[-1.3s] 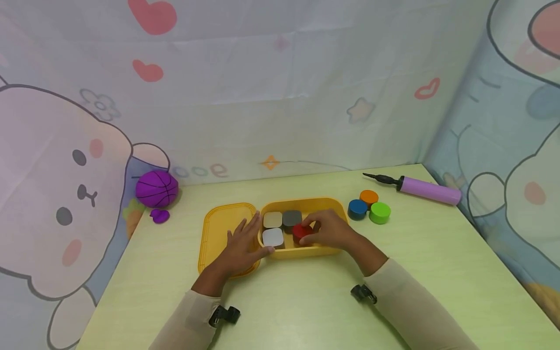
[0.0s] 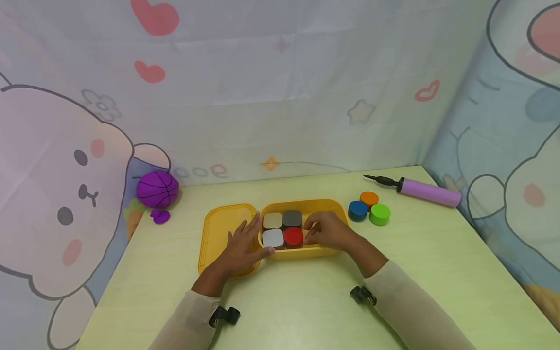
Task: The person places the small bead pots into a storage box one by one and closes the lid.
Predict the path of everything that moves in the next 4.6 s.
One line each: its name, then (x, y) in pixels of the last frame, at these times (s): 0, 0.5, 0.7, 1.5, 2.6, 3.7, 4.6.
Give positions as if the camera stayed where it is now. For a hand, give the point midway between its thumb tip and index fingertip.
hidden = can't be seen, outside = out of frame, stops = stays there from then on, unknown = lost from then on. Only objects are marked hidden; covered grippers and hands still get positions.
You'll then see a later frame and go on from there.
right hand: (302, 234) (307, 222) (313, 217) (346, 211) (369, 209) stops

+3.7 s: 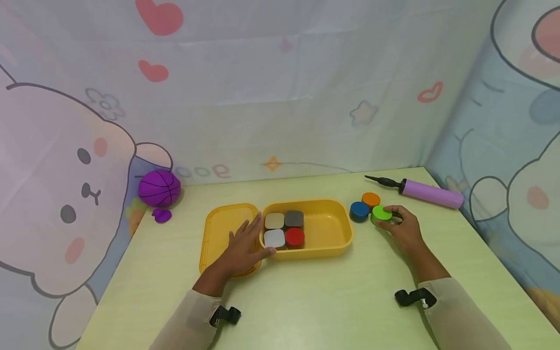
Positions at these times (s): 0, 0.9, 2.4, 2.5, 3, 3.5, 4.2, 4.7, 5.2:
green bead pot: (382, 215) (380, 213) (357, 202) (353, 203) (331, 207) (319, 212) (315, 220) stops
right hand: (371, 212) (372, 208) (353, 204) (349, 204) (327, 209) (316, 212) (313, 220) stops

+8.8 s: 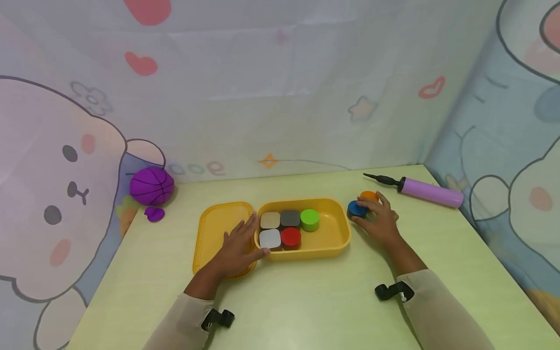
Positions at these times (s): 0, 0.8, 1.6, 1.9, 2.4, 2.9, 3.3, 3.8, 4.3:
blue bead pot: (357, 210) (356, 211) (355, 202) (358, 196) (344, 200) (327, 212) (320, 221) (317, 229) (317, 233)
right hand: (348, 208) (349, 210) (349, 202) (350, 196) (338, 202) (323, 213) (317, 223) (313, 229) (313, 232)

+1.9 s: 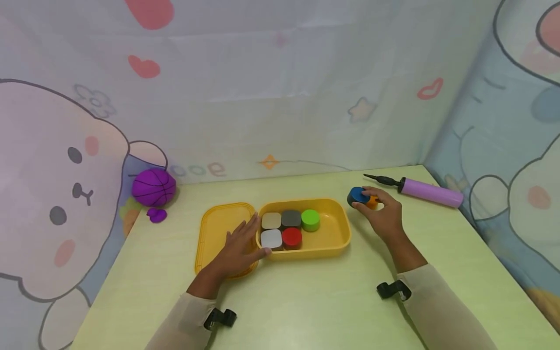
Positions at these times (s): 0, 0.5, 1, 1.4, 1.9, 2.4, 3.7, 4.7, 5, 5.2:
blue bead pot: (358, 196) (344, 200) (328, 212) (321, 221) (317, 229) (317, 233) (312, 235) stops
right hand: (350, 196) (338, 202) (323, 213) (318, 223) (314, 229) (313, 232) (315, 226) (316, 226) (323, 216) (332, 208)

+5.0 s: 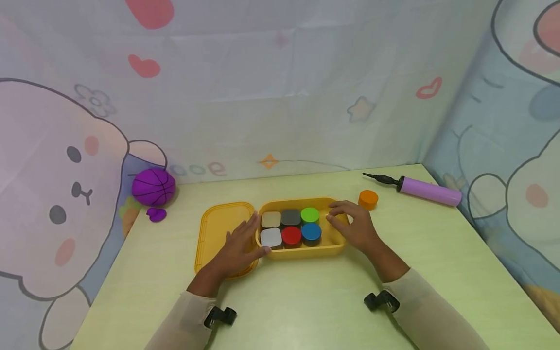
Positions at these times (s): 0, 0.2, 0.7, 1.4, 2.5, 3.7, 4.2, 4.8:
orange bead pot: (368, 200) (368, 200) (368, 200) (367, 200) (367, 200) (355, 193) (349, 194) (333, 205)
right hand: (324, 215) (332, 207) (347, 198) (357, 196) (360, 197) (351, 193) (346, 194) (332, 204)

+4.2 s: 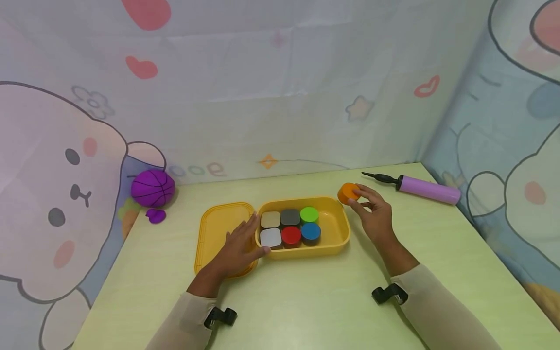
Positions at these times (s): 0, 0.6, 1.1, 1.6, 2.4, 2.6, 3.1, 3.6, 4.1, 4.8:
orange bead pot: (348, 193) (332, 204) (330, 210) (329, 217) (328, 223) stops
right hand: (345, 194) (331, 204) (327, 211) (326, 215) (326, 221) (325, 221) (324, 220) (323, 212) (313, 217) (275, 232)

